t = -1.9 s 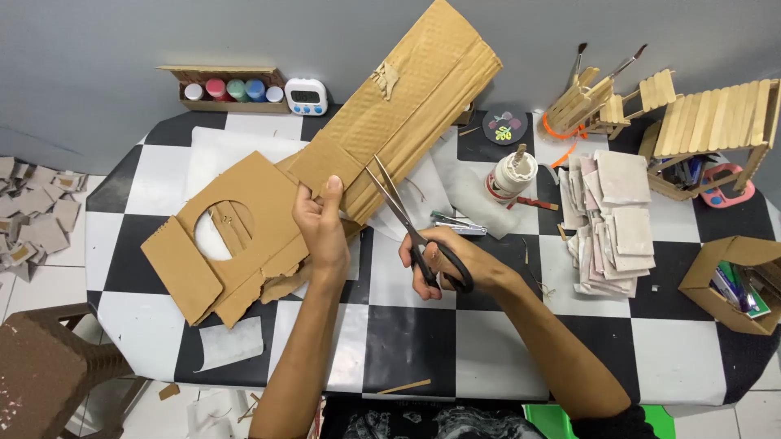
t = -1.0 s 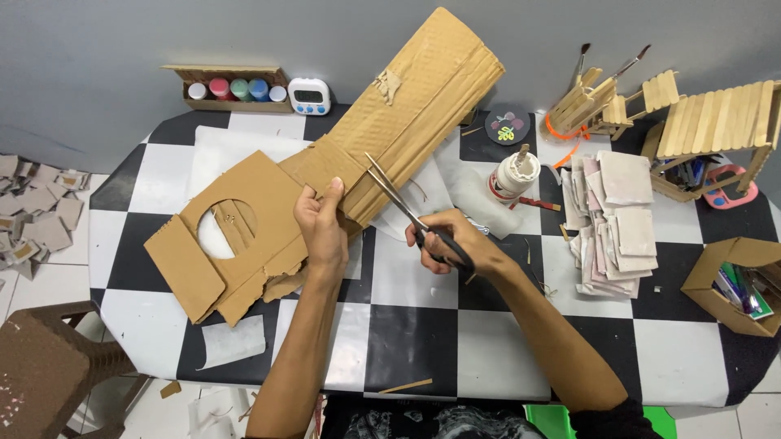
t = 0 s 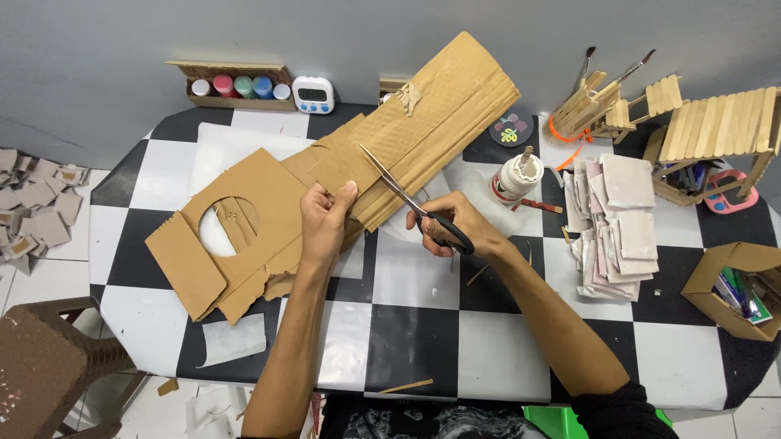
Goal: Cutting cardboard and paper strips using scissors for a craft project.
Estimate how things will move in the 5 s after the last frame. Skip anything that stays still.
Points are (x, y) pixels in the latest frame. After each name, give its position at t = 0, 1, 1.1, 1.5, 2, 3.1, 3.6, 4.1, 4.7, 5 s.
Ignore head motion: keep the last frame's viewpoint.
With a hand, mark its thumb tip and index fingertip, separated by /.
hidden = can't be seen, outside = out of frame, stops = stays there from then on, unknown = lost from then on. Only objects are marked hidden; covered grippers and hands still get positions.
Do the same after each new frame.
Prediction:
black-handled scissors: (422, 212) (415, 229) (416, 230) (418, 234) (416, 233) (419, 226) (410, 235) (482, 215) (504, 204) (515, 201)
long creased cardboard strip: (421, 128) (447, 133) (450, 134) (455, 141) (457, 150) (461, 176) (460, 183) (482, 187) stops
smooth cardboard square: (339, 171) (346, 170) (349, 171) (351, 174) (357, 178) (378, 194) (378, 196) (396, 212) (446, 232) (452, 234)
left hand: (350, 184)/(346, 187) (364, 181)/(331, 152) (355, 176)/(332, 148) (348, 171)/(350, 160) (353, 178)/(358, 174) (378, 183)/(381, 186) (377, 180)/(379, 180) (404, 203)/(398, 185) (431, 172)/(443, 155) (461, 213)/(465, 198)
right hand: (414, 221)/(412, 235) (399, 243)/(405, 237) (402, 243)/(406, 238) (403, 253)/(407, 246) (401, 252)/(403, 245) (402, 236)/(405, 244) (391, 248)/(399, 248) (419, 226)/(451, 207) (469, 227)/(485, 204) (475, 230)/(492, 203)

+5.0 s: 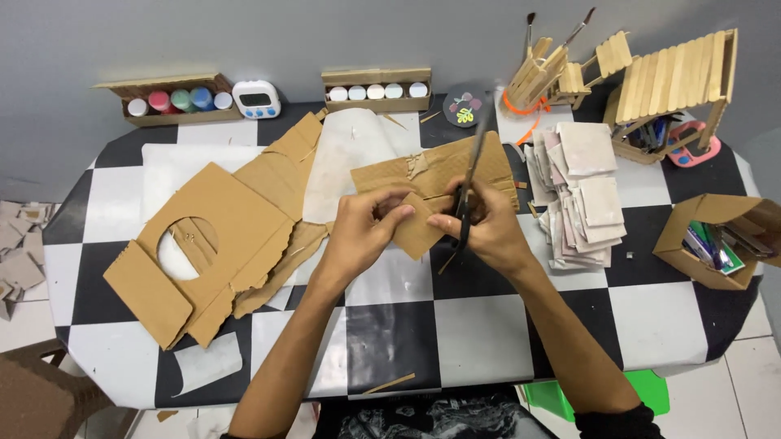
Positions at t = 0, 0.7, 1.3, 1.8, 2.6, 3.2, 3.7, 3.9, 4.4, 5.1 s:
black-handled scissors: (467, 187) (489, 198) (514, 157) (476, 125) (467, 117) (421, 123) (383, 130) (372, 142) (416, 99) (356, 101)
long creased cardboard strip: (433, 174) (443, 184) (364, 140) (367, 148) (362, 144) (387, 201) (415, 227) (422, 251) (383, 200) (392, 188)
smooth cardboard square: (415, 227) (454, 258) (421, 276) stops
ribbed cardboard square: hidden hidden (438, 221) (396, 184) (393, 176) (384, 173) (364, 174) (359, 182) (309, 180) (321, 212)
left hand: (412, 207)/(415, 191) (431, 175)/(414, 137) (319, 157)/(318, 137) (347, 172)/(342, 156) (359, 204)/(354, 166) (373, 205)/(373, 186) (408, 245)/(409, 226) (386, 219)/(394, 219) (331, 187)/(355, 182) (330, 212)/(319, 191)
right hand: (431, 221)/(445, 192) (461, 235)/(469, 205) (458, 189)/(483, 163) (417, 150)/(445, 131) (413, 142)/(438, 123) (392, 136)/(411, 121) (375, 137)/(377, 120) (378, 142)/(368, 129) (367, 130)/(402, 105) (371, 132)/(367, 106)

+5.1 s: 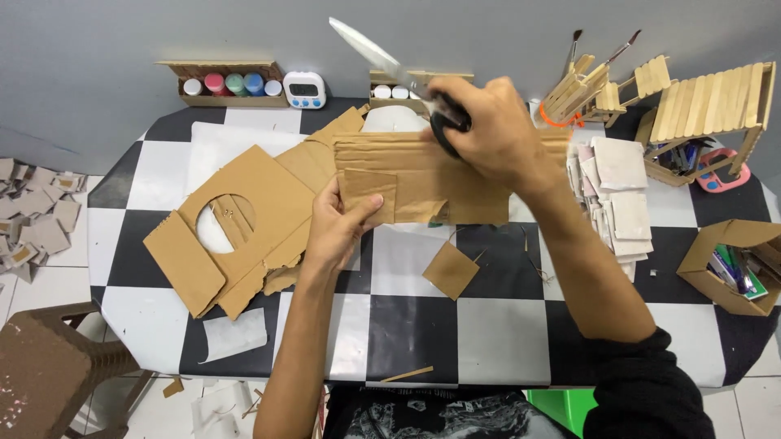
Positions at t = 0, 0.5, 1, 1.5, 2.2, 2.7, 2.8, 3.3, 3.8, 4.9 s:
black-handled scissors: (422, 93) (464, 165) (490, 156) (492, 159) (486, 187) (489, 188) (490, 189) (492, 189) (481, 180) (428, 218)
long creased cardboard strip: (442, 179) (414, 115) (446, 105) (444, 117) (449, 119) (461, 125) (464, 125) (466, 122) (441, 117) (388, 96)
ribbed cardboard square: (370, 196) (356, 168) (395, 170) (408, 177) (411, 180) (416, 179) (417, 179) (417, 179) (392, 173) (347, 164)
left hand: (380, 197)/(368, 178) (370, 172)/(327, 142) (403, 176)/(358, 143) (387, 150)/(394, 157) (395, 153)/(399, 157) (401, 157)/(406, 162) (399, 159)/(408, 155) (415, 174)/(400, 154) (385, 168)/(375, 156) (338, 154)/(317, 136)
right hand: (431, 124)/(432, 98) (420, 196)/(446, 175) (422, 178)/(462, 161) (430, 172)/(462, 166) (430, 185)/(456, 184) (433, 184)/(459, 186) (433, 184)/(459, 187) (434, 183)/(460, 186) (421, 196)/(448, 184) (417, 256)/(416, 230)

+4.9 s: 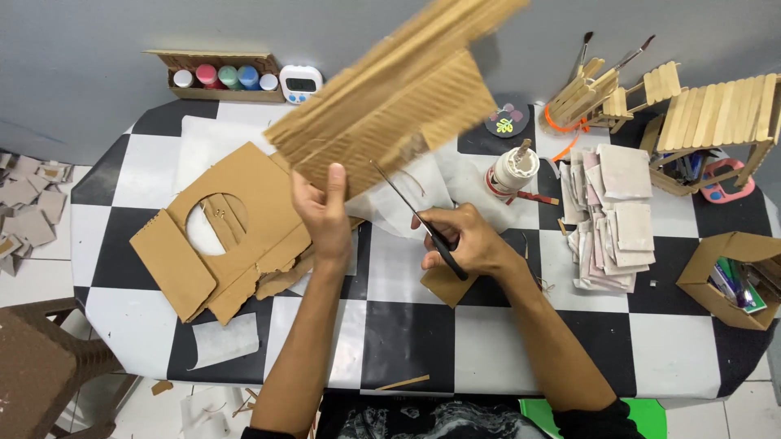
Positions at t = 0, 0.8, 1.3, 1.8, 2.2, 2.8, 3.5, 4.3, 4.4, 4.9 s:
black-handled scissors: (428, 227) (416, 223) (414, 226) (415, 226) (412, 222) (421, 215) (422, 211) (413, 219) (432, 212) (482, 179)
long creased cardboard strip: (390, 100) (416, 118) (415, 121) (420, 132) (422, 127) (440, 141) (440, 143) (357, 73) (326, 70) (423, 97)
ribbed cardboard square: (345, 171) (364, 178) (364, 178) (369, 181) (368, 178) (384, 183) (386, 182) (343, 168) (334, 164) (430, 188)
left hand: (336, 160)/(314, 140) (357, 168)/(340, 140) (356, 168)/(335, 137) (367, 170)/(345, 136) (365, 171)/(345, 137) (384, 175)/(371, 145) (386, 173)/(377, 148) (341, 159)/(333, 169) (330, 154)/(322, 162) (433, 197)/(415, 177)
right hand: (416, 267)/(416, 238) (412, 256)/(401, 236) (401, 253)/(403, 238) (403, 250)/(407, 238) (396, 248)/(402, 237) (401, 233)/(406, 232) (404, 226)/(407, 228) (405, 253)/(405, 236) (424, 245)/(423, 239) (431, 192)/(460, 179)

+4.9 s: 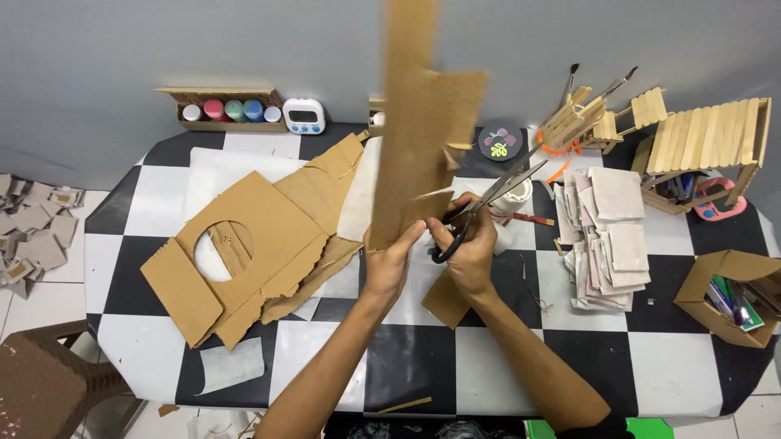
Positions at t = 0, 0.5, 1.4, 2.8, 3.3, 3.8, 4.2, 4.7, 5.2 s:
black-handled scissors: (476, 205) (501, 191) (464, 269) (433, 268) (430, 267) stops
long creased cardboard strip: (417, 128) (406, 120) (324, 128) (370, 136) (386, 140) (383, 147) (392, 148) (396, 152) (397, 157)
ribbed cardboard square: (427, 213) (445, 198) (439, 250) stops
left hand: (430, 222)/(412, 203) (399, 212)/(392, 209) (386, 207)/(370, 203) (409, 218)/(397, 216) (415, 225)/(402, 221) (411, 226)/(396, 219) (398, 215)/(393, 228) (402, 219)/(396, 232) (402, 221)/(396, 235)
right hand: (428, 218)/(455, 204) (451, 205)/(474, 192) (444, 305)/(448, 283) (418, 291)/(424, 284) (413, 287)/(418, 284) (408, 286)/(415, 284) (407, 285)/(415, 284) (406, 281)/(413, 284) (403, 278)/(410, 283)

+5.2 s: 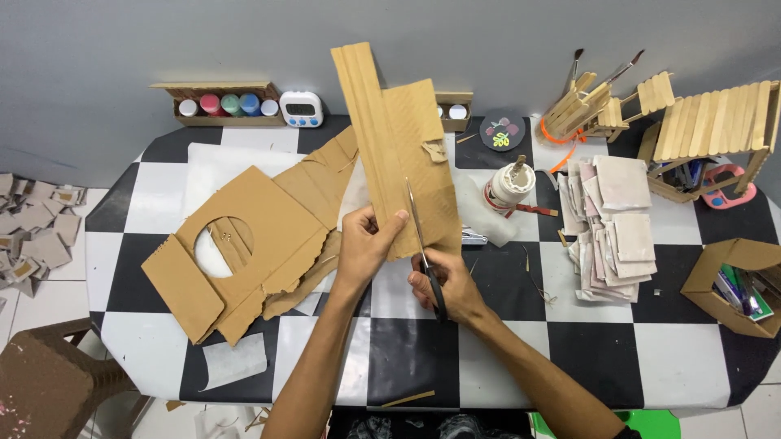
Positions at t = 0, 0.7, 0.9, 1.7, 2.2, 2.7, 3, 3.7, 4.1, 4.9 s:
black-handled scissors: (426, 262) (426, 259) (424, 258) (504, 227) (462, 191) (476, 184) (451, 185) (447, 215) stops
long creased cardboard strip: (397, 149) (396, 154) (394, 155) (356, 140) (307, 152) (268, 198) stops
ribbed cardboard square: hidden hidden hidden (410, 213) (414, 229) (418, 210) (405, 224) (409, 142) (410, 156) (409, 157)
left hand: (402, 215)/(396, 229) (404, 216)/(400, 224) (403, 215)/(399, 224) (373, 208)/(371, 223) (316, 228)/(308, 246) (235, 242)/(210, 227) (410, 244)/(380, 185) (420, 146)/(409, 142) (420, 157)/(409, 153) (420, 156)/(408, 149)
right hand: (405, 272)/(412, 277) (405, 270)/(414, 274) (404, 270)/(413, 274) (440, 246)/(467, 222) (417, 233)/(437, 205) (429, 214)/(453, 188) (417, 224)/(431, 194) (426, 240)/(425, 209) (426, 237)/(424, 214) (424, 234)/(425, 218)

